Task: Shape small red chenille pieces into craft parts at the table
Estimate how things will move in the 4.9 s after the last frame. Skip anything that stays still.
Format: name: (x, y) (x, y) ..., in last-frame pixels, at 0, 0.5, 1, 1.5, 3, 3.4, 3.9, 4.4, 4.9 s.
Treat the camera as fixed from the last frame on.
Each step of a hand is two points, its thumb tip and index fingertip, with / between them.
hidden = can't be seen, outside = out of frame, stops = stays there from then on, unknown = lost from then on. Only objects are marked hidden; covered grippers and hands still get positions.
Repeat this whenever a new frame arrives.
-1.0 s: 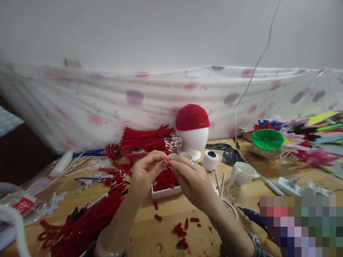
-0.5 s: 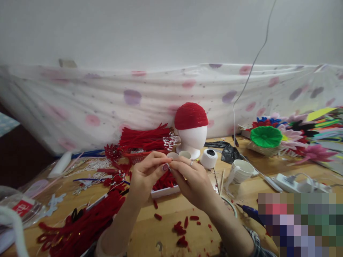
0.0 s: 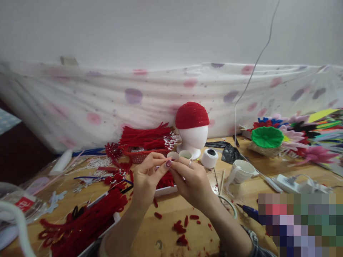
short red chenille piece: hidden hidden (174, 167) (175, 163) (174, 169) (172, 196) (171, 224) stops
short red chenille piece: hidden hidden hidden hidden hidden hidden (165, 163) (165, 153) (166, 155)
left hand: (169, 163)/(170, 161) (171, 174)/(174, 162) (181, 194)/(183, 160) (171, 172)/(171, 157) (167, 161)/(169, 164) (164, 174)/(169, 170) (164, 168)/(166, 160) (166, 159)/(160, 152) (166, 160)/(161, 148)
right hand: (172, 166)/(167, 175) (184, 156)/(179, 149) (174, 167)/(171, 148) (177, 166)/(172, 150) (178, 172)/(182, 185) (181, 192)/(188, 193) (180, 170)/(183, 177) (167, 153)/(169, 160) (165, 156)/(167, 157)

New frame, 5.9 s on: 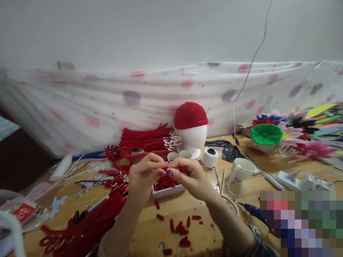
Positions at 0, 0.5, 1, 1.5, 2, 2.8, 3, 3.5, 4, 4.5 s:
short red chenille piece: hidden hidden hidden hidden (183, 163) (167, 165) (167, 163) (167, 171) (166, 174) (170, 206)
left hand: (165, 170)/(166, 165) (165, 169)/(169, 174) (154, 158)/(167, 166) (167, 169)/(172, 175) (166, 168)/(166, 156) (169, 173)/(168, 155) (165, 168)/(166, 161) (162, 167)/(161, 169) (165, 166)/(163, 170) (173, 174)/(177, 168)
right hand: (168, 169)/(168, 177) (169, 180)/(167, 180) (174, 180)/(173, 187) (171, 179)/(172, 185) (179, 155)/(173, 157) (170, 157)/(167, 166) (170, 160)/(171, 173) (168, 176)/(168, 181) (170, 180)/(166, 187) (186, 146)/(174, 146)

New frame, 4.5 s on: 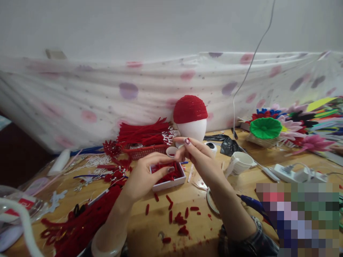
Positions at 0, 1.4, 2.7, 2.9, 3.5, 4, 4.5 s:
short red chenille piece: hidden (169, 156) (171, 165) (171, 163) hidden hidden hidden
short red chenille piece: hidden hidden hidden hidden hidden (176, 156) (168, 155)
left hand: (172, 168)/(176, 162) (167, 166)/(170, 152) (166, 162)/(172, 164) (165, 161)/(170, 164) (169, 165)/(174, 165) (174, 160)/(174, 162) (166, 152)/(167, 152)
right hand: (185, 140)/(173, 140) (173, 156)/(178, 174) (175, 169)/(182, 184) (173, 168)/(178, 180) (187, 152)/(195, 161) (188, 148)/(195, 160) (170, 155)/(171, 161)

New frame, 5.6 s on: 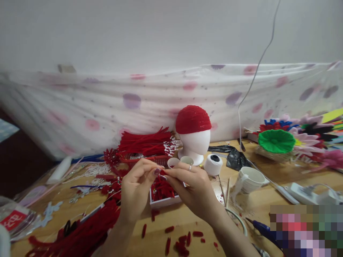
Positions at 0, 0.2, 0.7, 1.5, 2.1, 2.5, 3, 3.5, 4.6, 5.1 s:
short red chenille piece: (162, 173) (163, 174) (169, 229) (169, 229) (169, 229) (169, 229) (169, 229) (169, 229) hidden hidden
short red chenille piece: hidden hidden hidden (170, 163) (165, 170) (160, 178) (159, 181) hidden hidden hidden
short red chenille piece: hidden hidden hidden hidden hidden hidden hidden hidden (169, 166) (163, 177)
left hand: (159, 168)/(163, 171) (160, 168)/(164, 171) (169, 183)/(175, 180) (169, 176)/(167, 153) (166, 183)/(161, 167) (154, 177)/(151, 182) (155, 173)/(153, 182) (164, 182)/(169, 177) (175, 185)/(171, 160) (159, 176)/(163, 176)
right hand: (167, 175)/(159, 177) (169, 175)/(167, 185) (186, 190)/(194, 200) (168, 170)/(169, 175) (166, 177)/(169, 179) (161, 182)/(158, 185) (167, 187)/(160, 192) (182, 188)/(192, 199) (166, 171)/(167, 180) (166, 181)/(165, 195)

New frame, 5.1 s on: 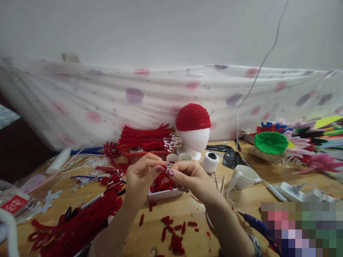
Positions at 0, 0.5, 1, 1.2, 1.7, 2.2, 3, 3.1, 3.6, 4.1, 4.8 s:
short red chenille piece: hidden hidden hidden hidden hidden hidden hidden hidden hidden (164, 169) (167, 159)
left hand: (162, 166)/(165, 166) (165, 171)/(166, 167) (163, 166)/(165, 168) (164, 166)/(165, 169) (162, 165)/(164, 166) (165, 166)/(166, 166) (156, 168)/(157, 168) (156, 168)/(156, 170) (151, 170)/(157, 174) (160, 166)/(163, 171) (170, 182)/(169, 152)
right hand: (168, 171)/(167, 184) (171, 170)/(171, 183) (169, 174)/(161, 168) (170, 175)/(163, 174) (168, 172)/(163, 181) (171, 172)/(168, 178) (180, 182)/(185, 189) (180, 183)/(185, 189) (178, 183)/(181, 188) (169, 169)/(166, 169) (168, 163)/(163, 169)

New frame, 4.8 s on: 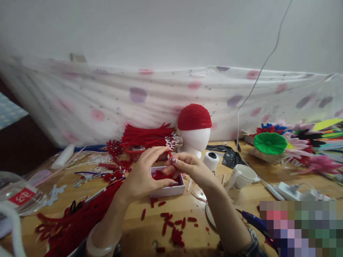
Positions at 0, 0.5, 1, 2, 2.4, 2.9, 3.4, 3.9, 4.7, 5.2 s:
short red chenille piece: (170, 155) (169, 155) (168, 160) (169, 169) (172, 165) hidden hidden hidden hidden hidden
left hand: (172, 177)/(171, 149) (175, 174)/(174, 148) (168, 163)/(171, 155) (167, 164)/(171, 167) (168, 159)/(170, 161) (163, 174)/(166, 172) (169, 163)/(167, 157) (176, 171)/(175, 150) (165, 163)/(163, 166) (169, 163)/(168, 165)
right hand: (171, 159)/(165, 164) (170, 160)/(169, 164) (171, 163)/(168, 173) (172, 173)/(170, 178) (178, 168)/(179, 179) (181, 176)/(187, 186) (178, 160)/(180, 168) (170, 159)/(172, 165) (169, 169)/(165, 169) (171, 168)/(167, 171)

